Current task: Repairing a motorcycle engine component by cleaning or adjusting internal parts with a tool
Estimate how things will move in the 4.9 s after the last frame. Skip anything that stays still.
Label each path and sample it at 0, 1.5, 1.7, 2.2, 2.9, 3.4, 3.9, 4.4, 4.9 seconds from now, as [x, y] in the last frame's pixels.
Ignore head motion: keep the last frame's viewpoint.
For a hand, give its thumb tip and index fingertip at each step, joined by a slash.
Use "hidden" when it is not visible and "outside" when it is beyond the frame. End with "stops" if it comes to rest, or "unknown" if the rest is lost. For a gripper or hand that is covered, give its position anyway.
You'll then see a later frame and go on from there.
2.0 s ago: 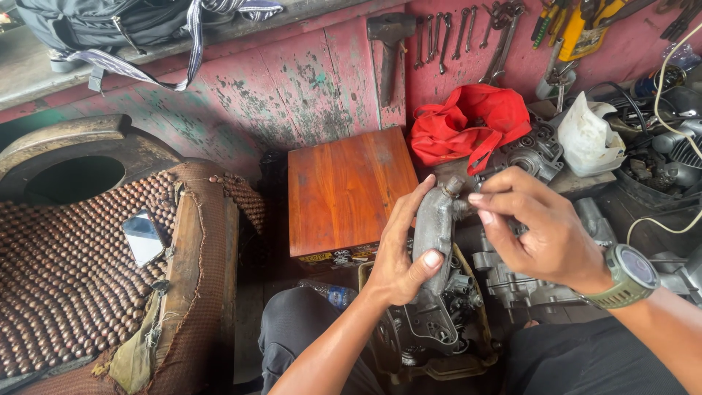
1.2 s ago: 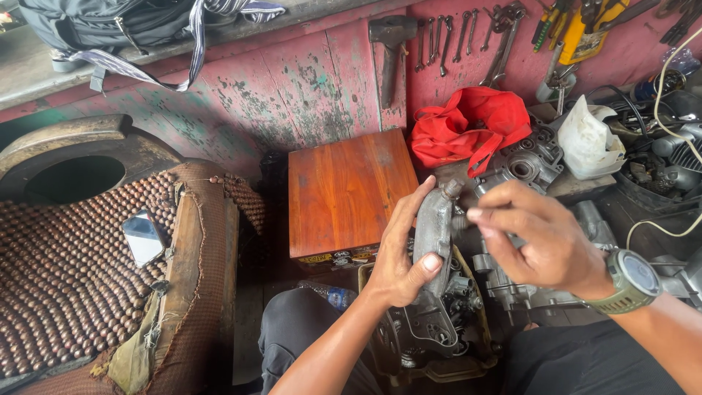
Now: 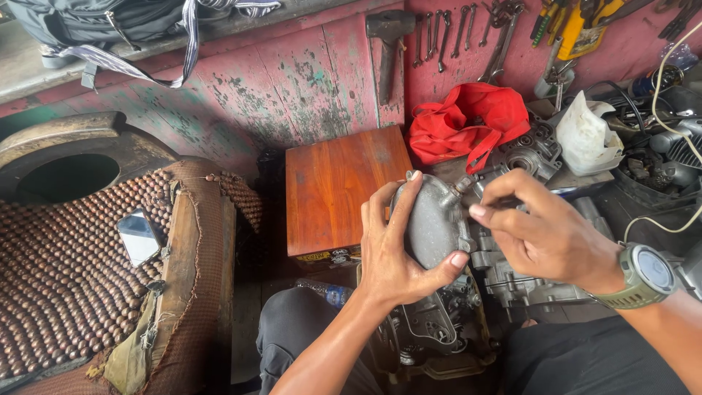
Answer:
grey metal engine cover: [432, 222] [430, 216] [431, 218] [427, 216] [422, 214] [437, 223] [447, 233] [445, 238] [448, 242]
blue-handled toothbrush: [502, 204] [507, 205] [515, 204] [519, 205] [529, 190] [526, 199] [530, 202] [530, 205] [530, 209]
left hand: [465, 258]/[420, 177] [474, 256]/[394, 180] [475, 258]/[395, 182] [471, 256]/[391, 181] [470, 251]/[387, 180] [471, 255]/[418, 188] [472, 279]/[436, 191] [464, 288]/[436, 191] [463, 297]/[442, 195]
right hand: [490, 222]/[475, 213] [487, 219]/[497, 217] [484, 232]/[492, 228] [481, 237]/[497, 237] [497, 206]/[504, 202] [507, 202]/[498, 192] [500, 218]/[487, 216] [501, 234]/[487, 231] [500, 239]/[485, 239]

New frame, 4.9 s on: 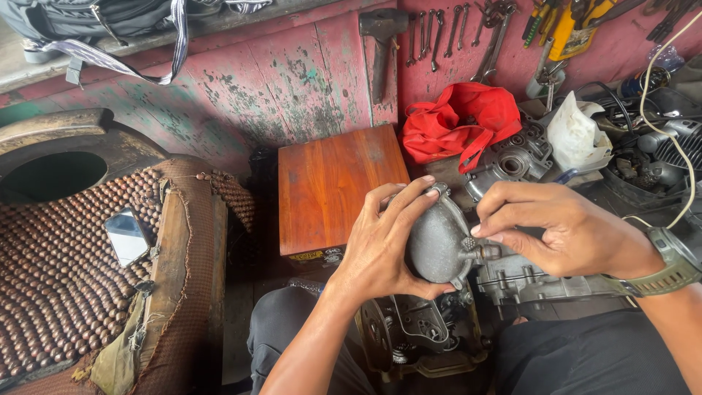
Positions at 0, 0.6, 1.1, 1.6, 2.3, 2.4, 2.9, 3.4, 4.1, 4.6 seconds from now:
grey metal engine cover: [441, 241] [439, 242] [440, 246] [445, 251] [451, 257] [455, 261] [442, 252] [432, 247] [430, 241] [426, 239]
left hand: [455, 296]/[435, 194] [455, 298]/[434, 196] [457, 301]/[436, 198] [462, 308]/[442, 199] [462, 319]/[442, 200] [470, 323]/[447, 204] [466, 316]/[433, 189] [455, 309]/[424, 185] [452, 298]/[423, 183] [450, 294]/[417, 180]
right hand: [492, 238]/[477, 238] [488, 238]/[476, 237] [491, 238]/[476, 238] [496, 232]/[480, 227] [489, 274]/[490, 232] [489, 274]/[481, 232] [480, 273]/[487, 240] [470, 267]/[469, 227] [478, 279]/[481, 203] [462, 261]/[466, 225]

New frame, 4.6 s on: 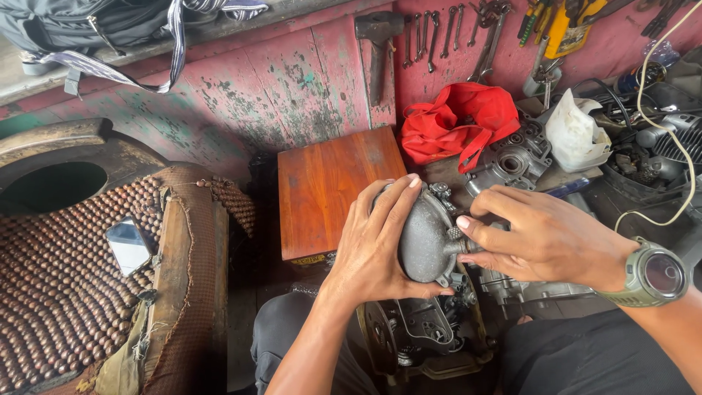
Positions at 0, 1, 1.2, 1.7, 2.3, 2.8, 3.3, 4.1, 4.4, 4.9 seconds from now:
grey metal engine cover: [427, 241] [431, 243] [433, 245] [433, 246] [449, 259] [446, 257] [448, 256] stops
blue-handled toothbrush: [522, 206] [511, 213] [513, 206] [510, 208] [525, 178] [557, 169] [548, 175] [532, 189] [537, 197] [535, 200]
left hand: [452, 296]/[417, 183] [451, 296]/[425, 188] [455, 301]/[429, 189] [454, 302]/[422, 184] [461, 319]/[445, 203] [462, 323]/[436, 196] [463, 318]/[433, 193] [466, 314]/[435, 194] stops
right hand: [464, 262]/[467, 226] [488, 231]/[461, 236] [488, 231]/[464, 234] [483, 235]/[466, 238] [506, 207]/[488, 216] [503, 197]/[498, 203] [497, 205]/[495, 207] [498, 208]/[491, 204] [492, 219]/[492, 214] [484, 221]/[496, 222]

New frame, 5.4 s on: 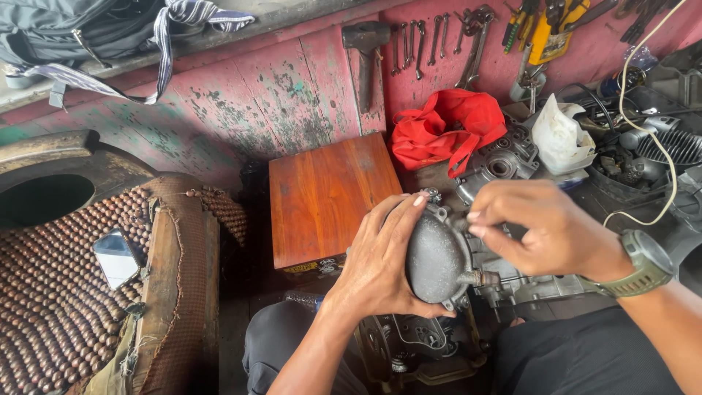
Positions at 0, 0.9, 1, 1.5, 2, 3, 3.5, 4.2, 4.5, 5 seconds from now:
grey metal engine cover: [437, 260] [438, 256] [437, 251] [449, 237] [450, 232] [432, 225] [428, 225] stops
blue-handled toothbrush: [522, 204] [500, 208] [492, 208] [492, 194] [506, 182] [491, 186] [490, 177] [491, 174] [493, 172] [488, 180]
left hand: [454, 320]/[420, 198] [459, 314]/[420, 201] [462, 305]/[413, 197] [446, 257]/[431, 211] [436, 245]/[430, 241] [435, 246]/[427, 237] [434, 245]/[424, 243] [434, 245]/[423, 243] [435, 246]/[422, 247] [435, 246]/[425, 241]
right hand: [472, 230]/[488, 230] [475, 222]/[483, 208] [461, 245]/[463, 207] [467, 231]/[476, 219] [504, 195]/[511, 156] [456, 205]/[455, 210] [452, 211]/[454, 214] [460, 195]/[458, 206] [469, 193]/[458, 201] [471, 211]/[448, 210]

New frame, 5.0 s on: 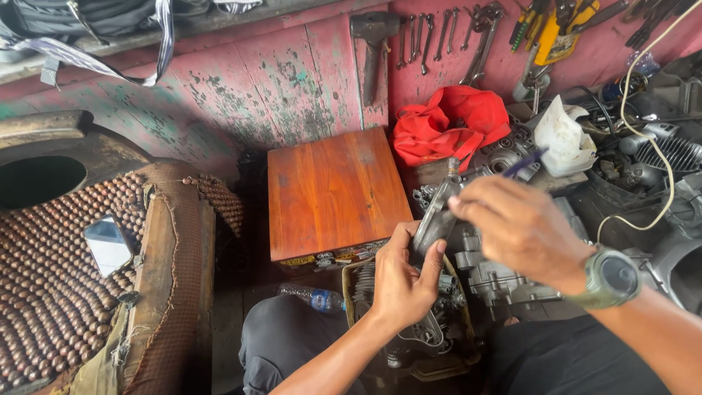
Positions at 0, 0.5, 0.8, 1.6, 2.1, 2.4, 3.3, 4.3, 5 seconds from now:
blue-handled toothbrush: [500, 179] [494, 182] [499, 176] [495, 181] [502, 167] [491, 167] [476, 174] [490, 160] [484, 163]
right hand: [480, 210]/[458, 208] [468, 213]/[450, 215] [480, 218]/[450, 211] [472, 217]/[446, 214] [486, 195]/[460, 192] [487, 197]/[461, 199] [461, 216]/[439, 208] [478, 198]/[455, 194] [476, 207]/[451, 198]

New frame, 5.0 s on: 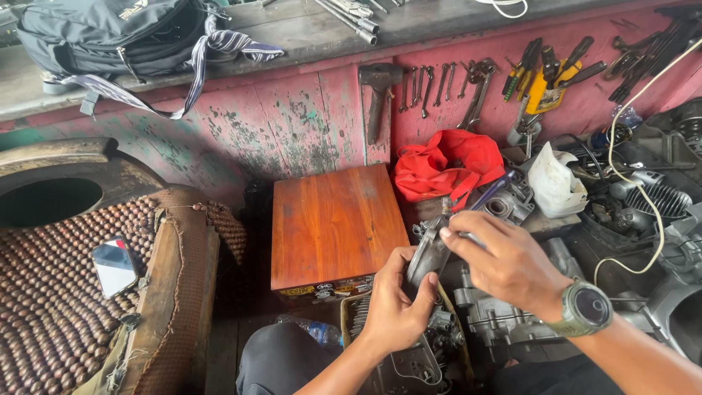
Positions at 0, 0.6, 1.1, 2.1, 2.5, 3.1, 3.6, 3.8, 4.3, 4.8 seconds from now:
right hand: [472, 242]/[448, 233] [475, 232]/[454, 228] [473, 233]/[453, 228] [475, 241]/[452, 232] [455, 252]/[442, 247] [462, 236]/[455, 239] [462, 242]/[450, 244] [477, 229]/[459, 229] [454, 251]/[446, 249] [459, 246]/[450, 244]

